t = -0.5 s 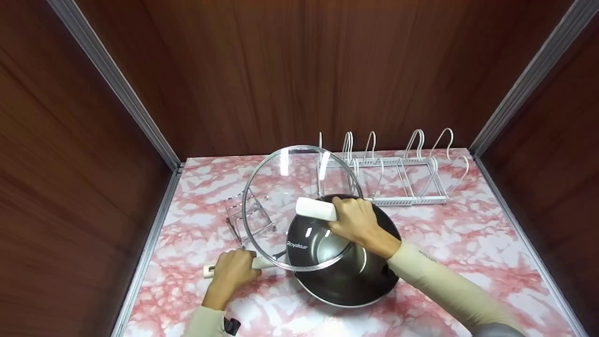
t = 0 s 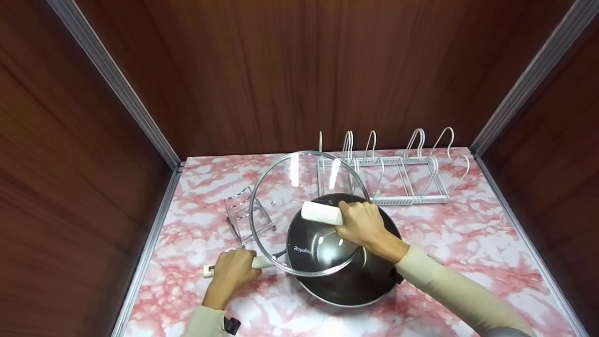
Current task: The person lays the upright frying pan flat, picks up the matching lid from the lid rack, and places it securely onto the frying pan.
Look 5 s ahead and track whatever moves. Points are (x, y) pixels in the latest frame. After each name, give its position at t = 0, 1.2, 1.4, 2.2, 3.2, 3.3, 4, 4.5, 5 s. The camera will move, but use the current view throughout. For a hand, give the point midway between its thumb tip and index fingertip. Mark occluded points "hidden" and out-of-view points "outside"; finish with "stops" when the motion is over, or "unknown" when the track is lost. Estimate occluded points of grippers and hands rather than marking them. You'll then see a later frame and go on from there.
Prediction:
glass lid with white handle: (310, 213) (321, 228) (323, 229) (332, 236) (340, 243) (341, 243) stops
right hand: (347, 215) (360, 226) (361, 227) (368, 232) (372, 239) (373, 239) stops

